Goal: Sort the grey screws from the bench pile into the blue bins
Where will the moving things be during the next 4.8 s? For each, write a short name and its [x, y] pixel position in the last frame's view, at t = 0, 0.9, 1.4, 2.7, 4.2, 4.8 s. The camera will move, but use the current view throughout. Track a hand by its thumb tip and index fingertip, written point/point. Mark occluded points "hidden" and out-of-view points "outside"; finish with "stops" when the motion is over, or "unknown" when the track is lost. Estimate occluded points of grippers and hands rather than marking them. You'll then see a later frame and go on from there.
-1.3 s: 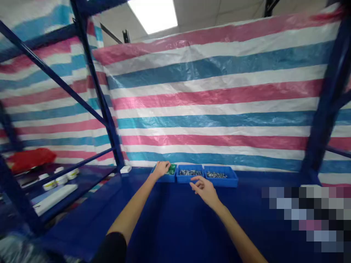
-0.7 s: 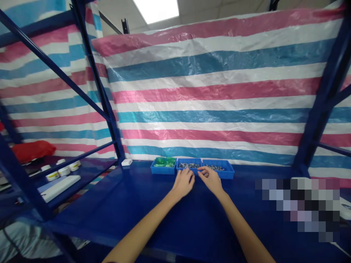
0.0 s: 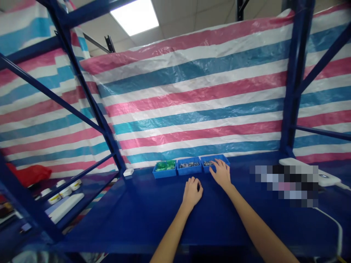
blue plastic bin: [214, 163] [232, 190] [230, 178] [219, 176] [214, 163] [214, 162]
bunch of small grey screws: [210, 163] [235, 191] [232, 178] [206, 176] [220, 185] [220, 185]
left hand: [199, 185]/[200, 187] [234, 199]/[235, 190] [224, 182]/[222, 168] [230, 190]/[226, 177] [205, 166]/[204, 164] [202, 171]/[201, 170]
right hand: [211, 167]/[211, 162] [245, 185]/[244, 179] [238, 194]/[250, 173] [234, 193]/[223, 185] [220, 160]/[225, 158] [218, 161]/[221, 163]

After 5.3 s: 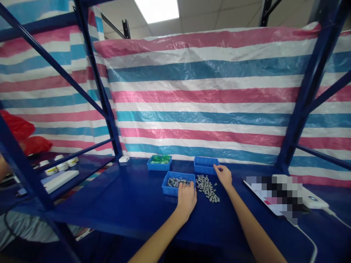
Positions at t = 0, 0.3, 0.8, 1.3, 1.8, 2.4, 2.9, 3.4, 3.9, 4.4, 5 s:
blue plastic bin: [179, 184] [178, 185] [179, 184] [186, 172] [187, 173] [183, 175] [191, 169] [195, 168] [187, 153] [181, 151] [183, 154]
bunch of large grey fasteners: [177, 182] [177, 184] [176, 182] hidden hidden hidden [189, 187] stops
left hand: [194, 188]/[193, 185] [193, 190]/[194, 194] [191, 189]/[192, 192] [187, 175]/[183, 167] [186, 175]/[182, 170] [192, 178]/[184, 170] [184, 177]/[183, 172] [191, 178]/[193, 169] [185, 163]/[191, 163] [186, 158]/[186, 159] [188, 160]/[187, 160]
right hand: [215, 165]/[215, 168] [212, 165]/[213, 163] [188, 181]/[189, 179] [193, 177]/[194, 171] [191, 184]/[191, 169] [188, 188]/[187, 168] [196, 177]/[198, 161] [208, 163]/[207, 159] [209, 159]/[209, 154] [210, 159]/[208, 158] [205, 171]/[201, 168]

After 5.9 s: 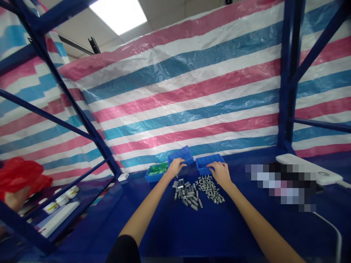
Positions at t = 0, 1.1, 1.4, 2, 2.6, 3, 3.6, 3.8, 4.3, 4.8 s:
blue plastic bin: [180, 157] [182, 168] [182, 167] [180, 168] [175, 173] stops
blue plastic bin: [157, 173] [157, 173] [157, 173] [157, 173] [156, 174] [150, 179] [154, 199] [157, 199] [165, 200] [168, 193]
bunch of green plastic packets: [159, 169] [159, 169] [159, 169] [159, 169] [157, 169] [151, 175] [154, 195] [156, 195] [163, 197] [163, 196]
left hand: [186, 165]/[185, 164] [184, 172]/[187, 171] [184, 172]/[187, 170] [183, 171]/[187, 170] [162, 176]/[162, 173] [159, 182]/[154, 179] [165, 205]/[159, 204] [167, 205]/[160, 204] [173, 206]/[167, 206] [175, 204]/[164, 197]
right hand: [212, 168]/[207, 167] [211, 168]/[206, 167] [210, 167]/[204, 168] [210, 168]/[205, 165] [210, 167]/[206, 163] [212, 166]/[208, 163] [179, 199]/[175, 191] [178, 200]/[177, 187] [178, 193]/[179, 192] [177, 200]/[177, 184]

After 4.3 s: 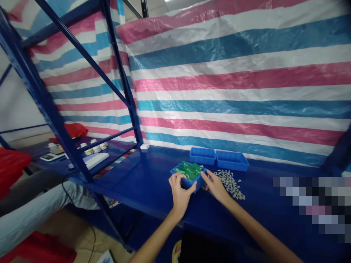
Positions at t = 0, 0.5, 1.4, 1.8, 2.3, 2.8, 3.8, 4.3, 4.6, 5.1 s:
blue plastic bin: [188, 175] [191, 170] [187, 167] [185, 167] [190, 161] [200, 153] [220, 166] [182, 154] [175, 149] [178, 151]
bunch of green plastic packets: [189, 171] [191, 170] [173, 172] [174, 173] [178, 175] [183, 175] stops
left hand: [194, 182]/[188, 180] [195, 181]/[186, 172] [182, 175]/[179, 168] [182, 176]/[177, 167] [178, 174]/[175, 167] [181, 176]/[177, 171] [205, 180]/[203, 165] [177, 162]/[180, 163] [172, 152]/[175, 153] [178, 154]/[180, 153]
right hand: [201, 174]/[199, 173] [199, 179]/[200, 166] [188, 184]/[190, 167] [189, 183]/[185, 167] [195, 175]/[195, 160] [203, 168]/[207, 159] [237, 170]/[240, 164] [231, 182]/[231, 172] [238, 188]/[234, 181] [238, 189]/[233, 188]

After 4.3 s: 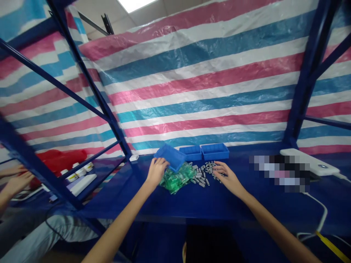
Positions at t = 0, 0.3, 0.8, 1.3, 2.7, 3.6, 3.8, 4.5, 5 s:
blue plastic bin: [170, 157] [164, 154] stops
left hand: [166, 166]/[170, 166] [162, 157]/[164, 158] [167, 158]/[170, 157] [182, 159]/[183, 152] [210, 172]/[207, 165] [203, 159]/[206, 157] [206, 162]/[208, 161] [210, 165]/[210, 168] [208, 160]/[209, 160]
right hand: [215, 171]/[214, 163] [221, 175]/[218, 170] [222, 175]/[218, 176] [226, 155]/[226, 149] [213, 167]/[213, 162] [211, 161]/[211, 161] [214, 162]/[215, 162] [214, 164]/[213, 165] [210, 157]/[208, 160]

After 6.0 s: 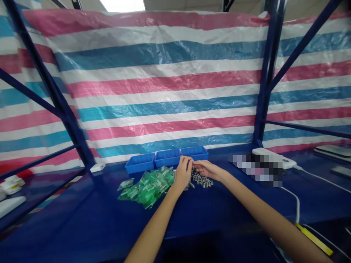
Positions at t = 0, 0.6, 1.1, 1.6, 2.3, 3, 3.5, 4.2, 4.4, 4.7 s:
grey screw: [192, 162] [197, 156] [200, 151] [198, 152] [195, 152] [195, 152] [195, 152] [195, 152] [195, 152] hidden
grey screw: hidden hidden hidden hidden [194, 164] [191, 158] [189, 162] [189, 162] [189, 161] [195, 154]
left hand: [191, 161]/[194, 162] [195, 167]/[194, 161] [205, 175]/[204, 177] [214, 191]/[209, 184] [203, 174]/[202, 179] [186, 159]/[188, 166] [188, 159]/[189, 167] [189, 160]/[189, 168] [188, 160]/[189, 168] [197, 166]/[198, 165]
right hand: [193, 164]/[191, 165] [198, 156]/[196, 158] [201, 154]/[199, 152] [199, 170]/[196, 167] [196, 169]/[193, 165] [193, 159]/[191, 157] [190, 164]/[189, 161] [190, 165]/[186, 162] [190, 163]/[186, 162] [197, 155]/[194, 157]

